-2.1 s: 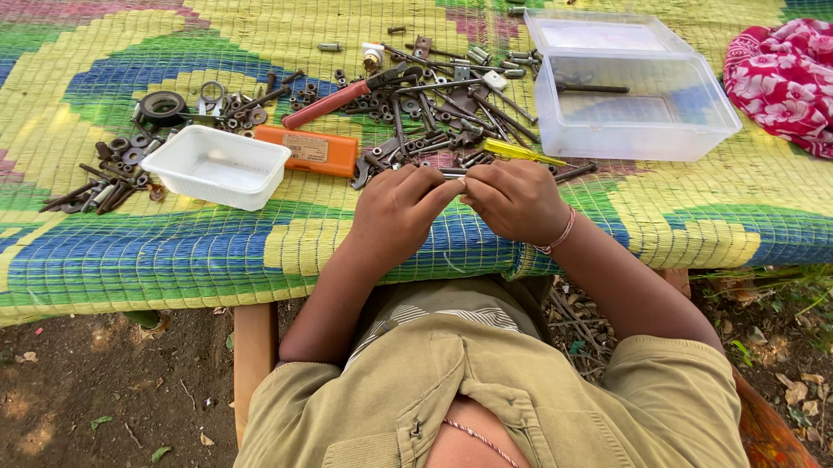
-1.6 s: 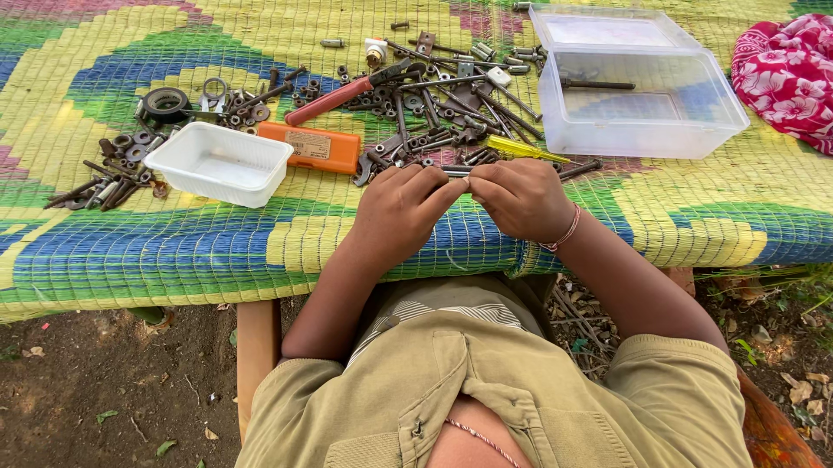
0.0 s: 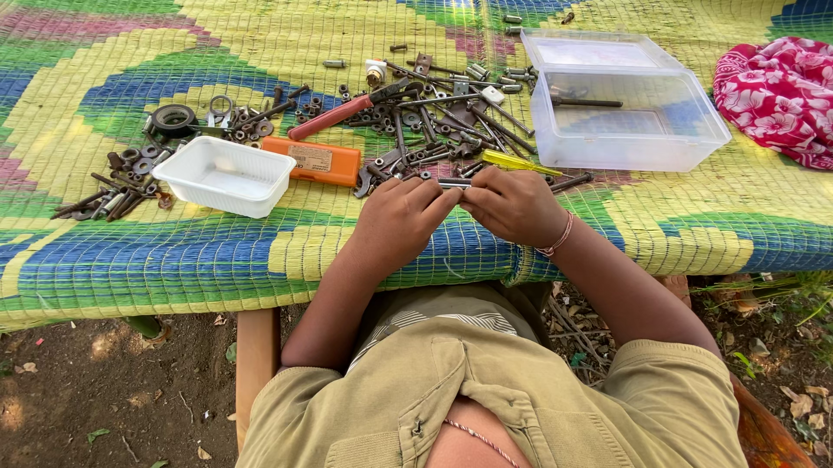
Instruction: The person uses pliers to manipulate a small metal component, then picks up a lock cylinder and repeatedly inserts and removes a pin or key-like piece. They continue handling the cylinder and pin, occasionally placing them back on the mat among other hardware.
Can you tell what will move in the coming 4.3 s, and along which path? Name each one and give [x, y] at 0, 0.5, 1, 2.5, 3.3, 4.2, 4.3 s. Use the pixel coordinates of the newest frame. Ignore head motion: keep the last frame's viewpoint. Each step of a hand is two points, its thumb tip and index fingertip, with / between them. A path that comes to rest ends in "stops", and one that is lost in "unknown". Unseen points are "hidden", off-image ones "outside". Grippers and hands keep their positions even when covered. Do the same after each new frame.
left hand: [436, 212]/[454, 191] [439, 212]/[458, 190] [437, 209]/[457, 194] [435, 222]/[443, 194] [434, 224]/[439, 196] [432, 227]/[437, 199] [420, 223]/[437, 199]
right hand: [462, 207]/[469, 198] [460, 219]/[471, 196] [460, 215]/[469, 199] [459, 227]/[452, 207] [456, 228]/[453, 211] stops

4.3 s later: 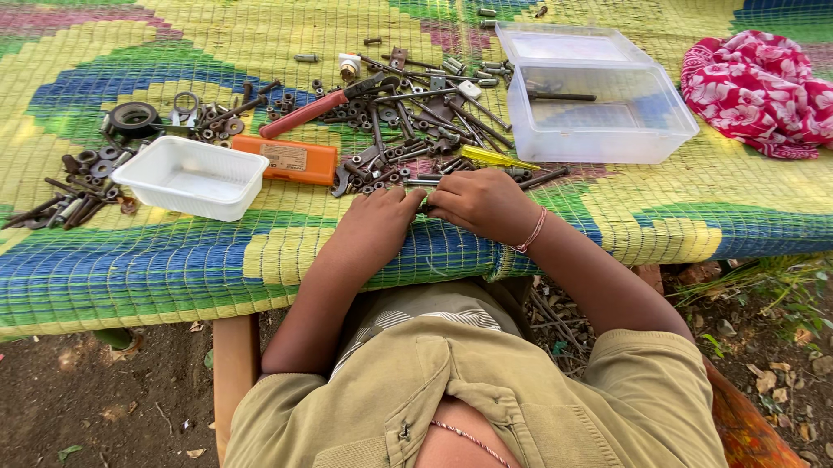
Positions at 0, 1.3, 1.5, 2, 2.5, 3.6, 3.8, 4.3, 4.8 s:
left hand: [402, 219]/[418, 194] [406, 219]/[413, 213] [405, 218]/[412, 212] [398, 220]/[406, 212] [405, 222]/[414, 215] [404, 206]/[423, 193] [404, 206]/[424, 194] [402, 206]/[432, 179] [411, 203]/[437, 176]
right hand: [433, 218]/[433, 201] [437, 221]/[432, 204] [437, 221]/[433, 205] [436, 216]/[442, 204] [434, 206]/[447, 202] [431, 212]/[455, 195] [431, 207]/[455, 196] [430, 212]/[449, 195] [429, 216]/[441, 189]

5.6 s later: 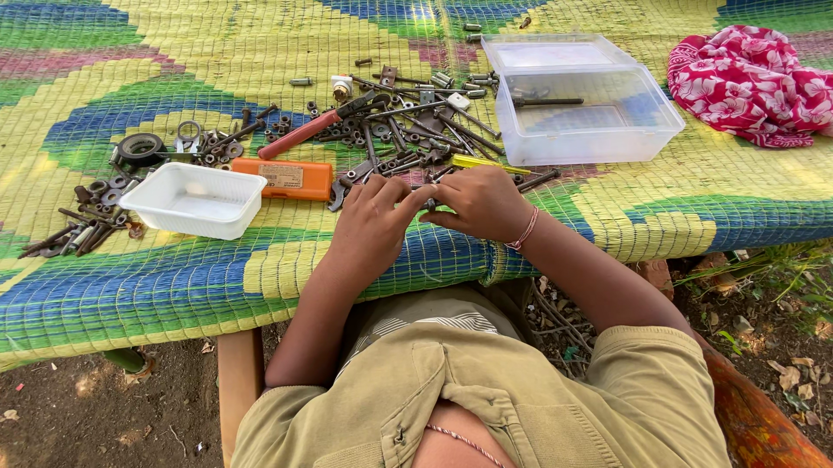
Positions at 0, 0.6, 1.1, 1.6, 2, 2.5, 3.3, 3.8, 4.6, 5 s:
bunch of steel bolts: [431, 200] [429, 198] [429, 198] [430, 198] [428, 197] [428, 198] [443, 208] [419, 214] [427, 219] [431, 221]
left hand: [397, 216]/[432, 185] [399, 215]/[433, 187] [402, 212]/[430, 186] [403, 213]/[430, 188] [402, 215]/[429, 189] [400, 216]/[428, 191] [408, 225]/[434, 205] [408, 234]/[429, 214] [420, 226]/[424, 214] [417, 224]/[427, 204]
right hand: [424, 223]/[440, 201] [424, 225]/[444, 206] [425, 225]/[444, 206] [424, 225]/[446, 206] [423, 225]/[446, 206] [424, 224]/[446, 207] [430, 231]/[440, 215] [419, 241]/[429, 225] [427, 229]/[443, 225] [428, 244]/[450, 230]

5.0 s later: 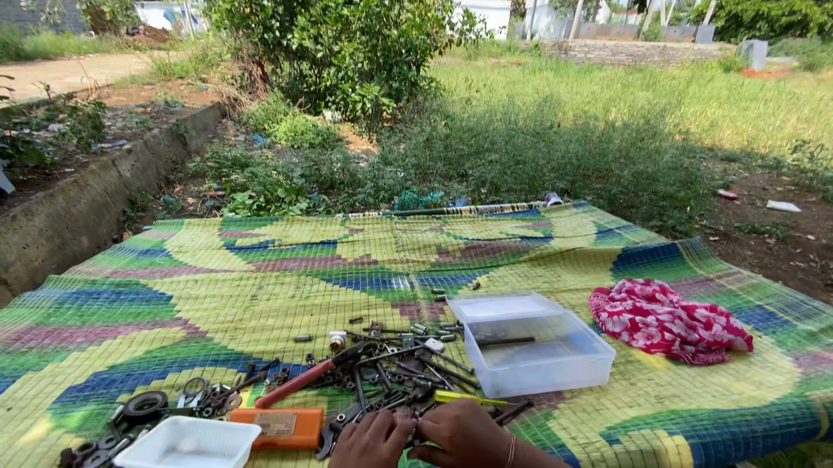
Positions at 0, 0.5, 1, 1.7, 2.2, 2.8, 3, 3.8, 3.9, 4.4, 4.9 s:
bunch of steel bolts: [414, 429] [417, 410] [416, 408] [415, 408] [417, 408] [418, 406] [418, 406] [426, 402] [424, 401] [415, 406] [410, 403]
left hand: [401, 433]/[409, 411] [396, 433]/[414, 404] [395, 431]/[410, 402] [390, 432]/[411, 394] [390, 428]/[412, 392] [393, 425]/[411, 391] [392, 426]/[412, 390] [413, 415]/[424, 391] [408, 414]/[423, 392] [396, 420]/[414, 397] [403, 411]/[398, 386]
right hand: [413, 456]/[433, 438] [417, 439]/[433, 415] [417, 433]/[428, 412] [414, 434]/[424, 405] [415, 432]/[426, 403] [413, 428]/[432, 404] [414, 423]/[430, 403] [424, 429]/[439, 405] [423, 428]/[438, 404] [416, 427]/[430, 410] [417, 421]/[430, 402]

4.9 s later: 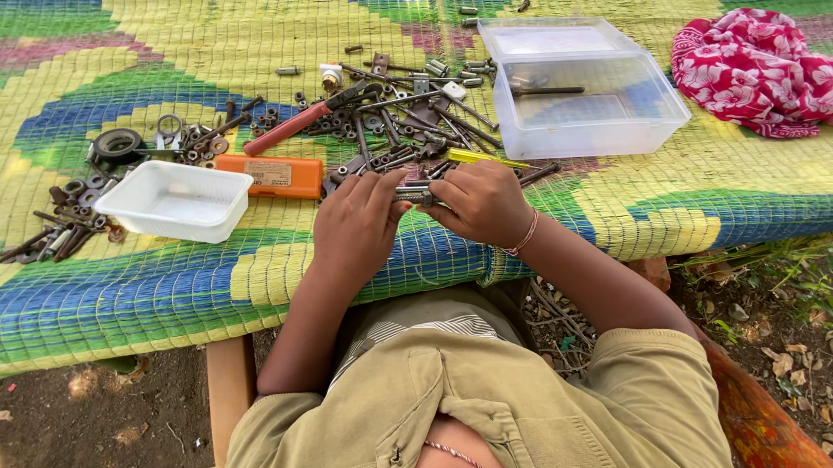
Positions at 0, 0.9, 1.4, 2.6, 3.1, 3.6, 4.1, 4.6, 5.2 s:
left hand: [407, 200]/[402, 171] [398, 195]/[398, 183] [400, 193]/[390, 186] [401, 202]/[394, 191] stops

